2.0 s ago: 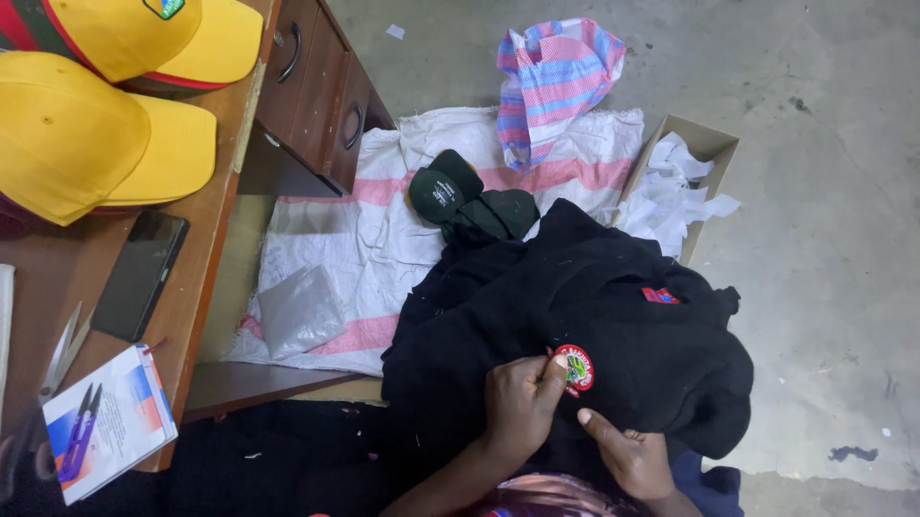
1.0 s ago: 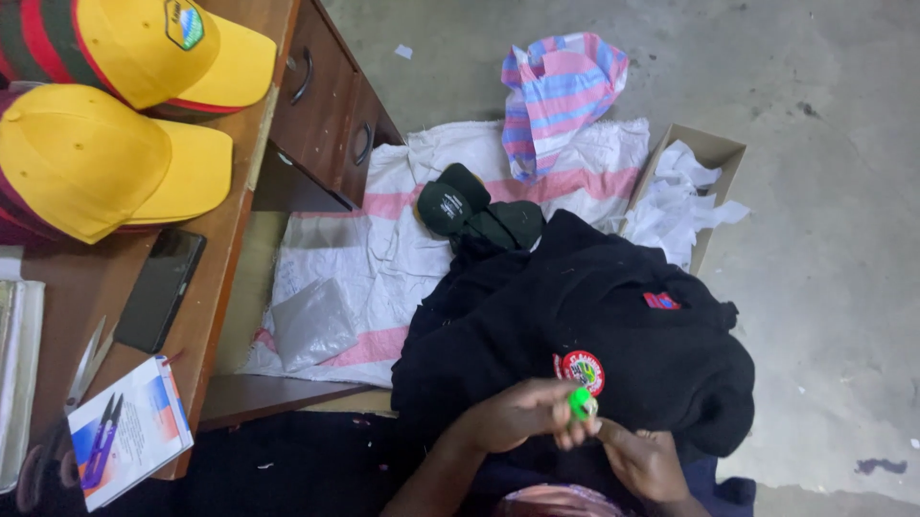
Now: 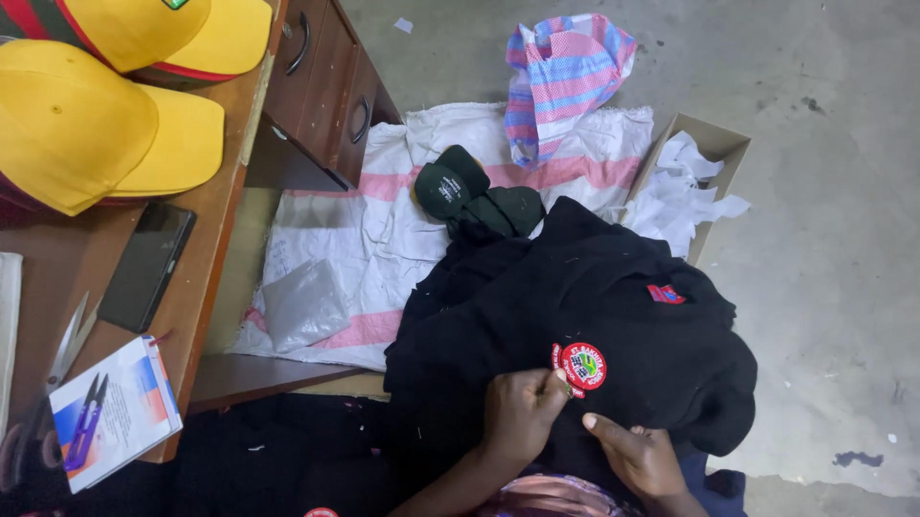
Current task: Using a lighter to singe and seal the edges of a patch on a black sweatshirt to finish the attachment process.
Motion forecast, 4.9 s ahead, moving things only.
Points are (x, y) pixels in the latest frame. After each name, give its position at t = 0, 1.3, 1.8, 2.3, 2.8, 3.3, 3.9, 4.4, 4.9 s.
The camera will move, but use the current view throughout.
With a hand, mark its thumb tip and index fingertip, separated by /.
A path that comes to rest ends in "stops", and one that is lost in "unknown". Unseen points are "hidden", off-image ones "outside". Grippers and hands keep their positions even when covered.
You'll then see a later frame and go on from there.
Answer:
green lighter: hidden (498, 310) (87, 382) (188, 368) stops
purple thread snips: (86, 424) (86, 424) (86, 424) (119, 372) (247, 349) (331, 305) (414, 261) (575, 368) hidden
black sweatshirt with red patch: (615, 348) (603, 395) (597, 364) (595, 352) (535, 421) (568, 378) stops
black sweatshirt with red patch: hidden (433, 304) (433, 304) (433, 304) (433, 304) (426, 304) (411, 244) (637, 259) (618, 291)
left hand: (557, 377)/(557, 402) (514, 324)/(512, 296) (157, 377)/(122, 353) (127, 396)/(113, 377) (239, 354)/(254, 337) (487, 264)/(459, 243) (441, 273)/(440, 257) (581, 365)/(605, 326) unknown

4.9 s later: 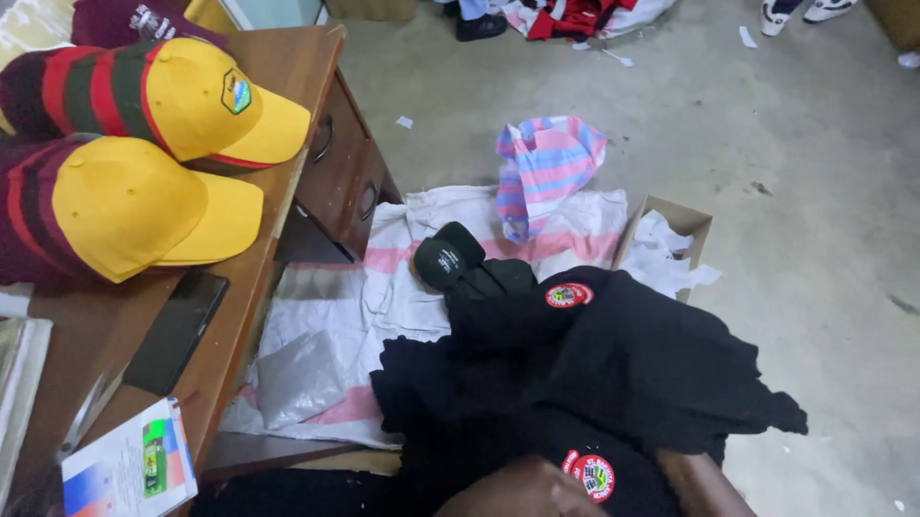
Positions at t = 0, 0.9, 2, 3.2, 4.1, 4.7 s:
purple thread snips: hidden hidden hidden (578, 449) (594, 460) (599, 459)
black sweatshirt with red patch: (611, 352) (620, 405) (591, 413) (618, 379) (621, 391) (618, 389)
right hand: (680, 387)/(672, 370) (618, 453)/(639, 409) (578, 398)/(599, 381) (643, 440)/(619, 427) (636, 453)/(623, 442) (618, 463)/(642, 436)

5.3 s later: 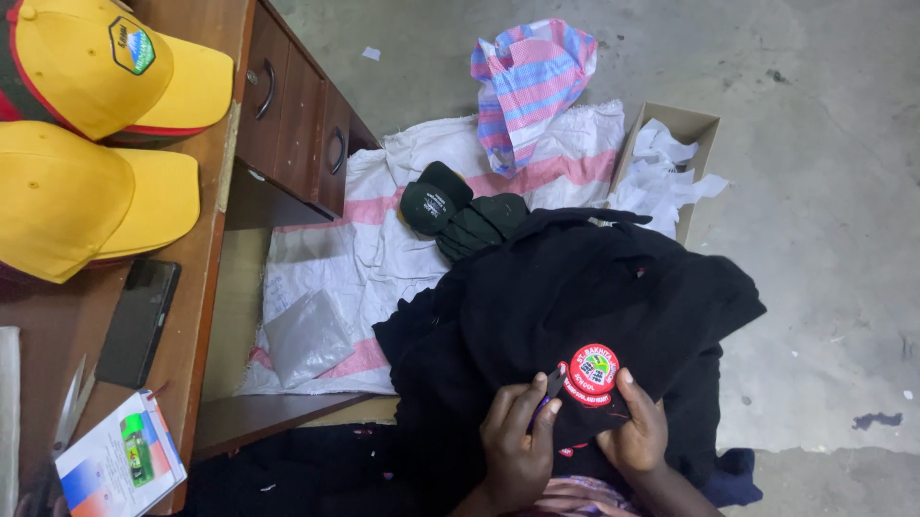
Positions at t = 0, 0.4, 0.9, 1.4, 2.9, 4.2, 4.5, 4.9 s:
purple thread snips: (548, 393) (544, 390) (531, 368) (538, 362) (537, 366) (547, 379) (546, 373) (549, 367)
left hand: (553, 404)/(545, 382) (551, 399)/(546, 379) (542, 383)/(550, 353) (545, 371)/(551, 357) (549, 382)/(551, 357) (555, 396)/(564, 371) (557, 386)/(564, 365) (560, 381)/(560, 352)
right hand: (626, 378)/(604, 368) (621, 378)/(601, 361) (616, 381)/(594, 364) (616, 385)/(592, 370) (590, 406)/(608, 378) (616, 378)/(596, 362) (611, 377)/(590, 359) (604, 387)/(597, 368)

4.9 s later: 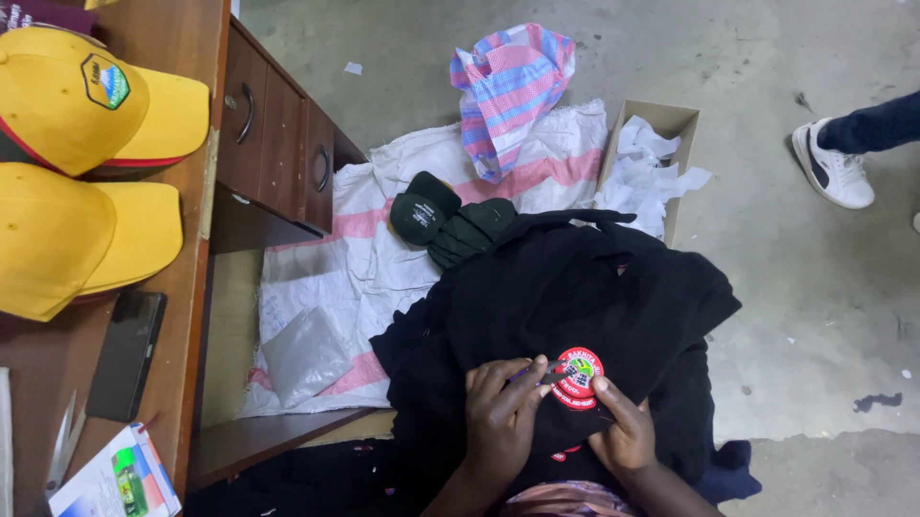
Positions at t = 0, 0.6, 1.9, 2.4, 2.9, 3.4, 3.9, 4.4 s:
purple thread snips: (535, 375) (548, 415) (557, 399) (557, 397) (561, 395) stops
left hand: (546, 389)/(544, 359) (559, 423)/(552, 394) (555, 409)/(554, 387) (559, 410)/(555, 386) (560, 409)/(562, 385) stops
right hand: (595, 390)/(587, 371) (613, 379)/(594, 360) (605, 377)/(579, 372) (594, 388)/(576, 381) (605, 378)/(584, 365) (604, 379)/(580, 377) (581, 398)/(597, 369) (603, 381)/(584, 373)

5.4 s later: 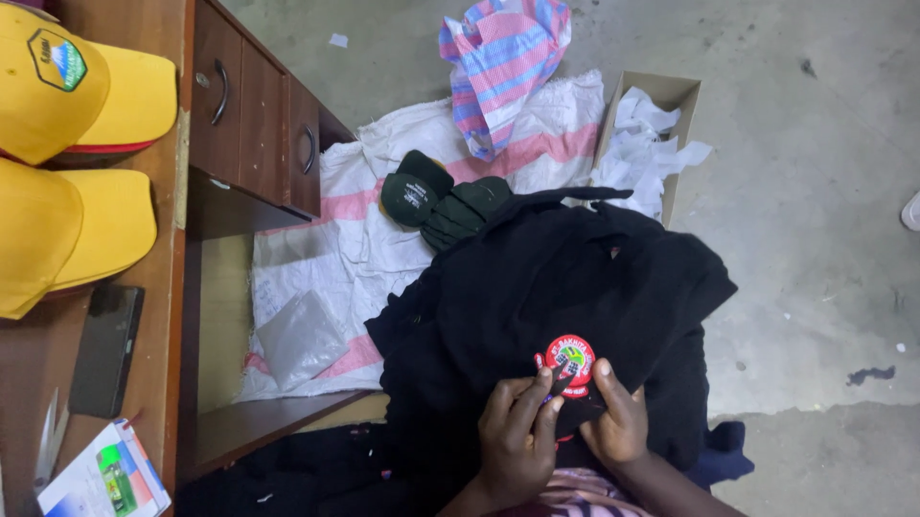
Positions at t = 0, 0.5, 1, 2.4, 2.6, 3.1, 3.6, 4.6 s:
purple thread snips: (555, 383) (555, 381) (553, 380) (537, 368) (553, 381) stops
left hand: (556, 403)/(550, 374) (556, 400)/(554, 371) (553, 396)/(552, 367) (542, 388)/(536, 355) (555, 401)/(551, 368) (556, 396)/(553, 365) stops
right hand: (583, 380)/(576, 367) (586, 375)/(579, 365) (596, 364)/(570, 369) (602, 363)/(586, 347) (578, 389)/(595, 356) (583, 375)/(583, 359) (603, 360)/(582, 355) (598, 360)/(580, 354)

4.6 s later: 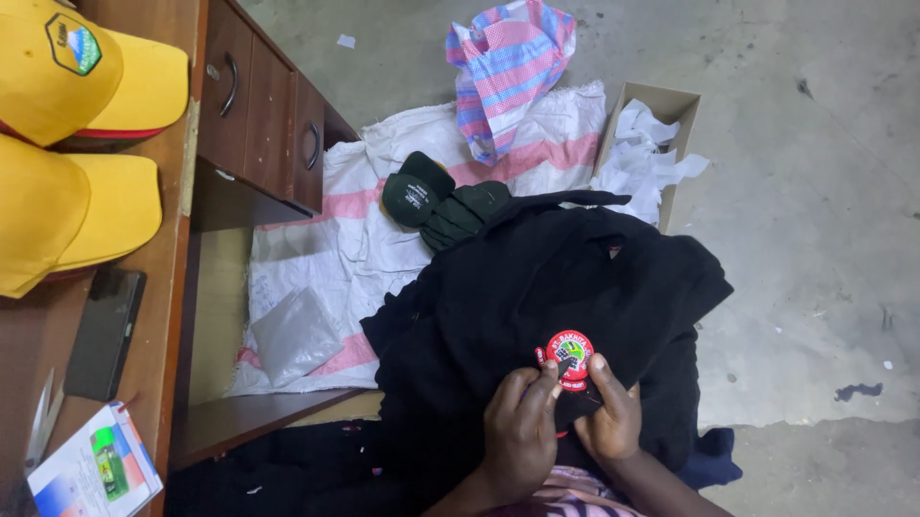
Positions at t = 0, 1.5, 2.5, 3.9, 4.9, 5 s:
purple thread snips: (555, 373) (526, 353) (536, 354) (538, 348) stops
left hand: (559, 392)/(559, 367) (540, 369)/(552, 345) (550, 367)/(557, 352) (547, 366)/(561, 345) stops
right hand: (597, 360)/(580, 353) (592, 358)/(587, 328) (593, 360)/(588, 324) stops

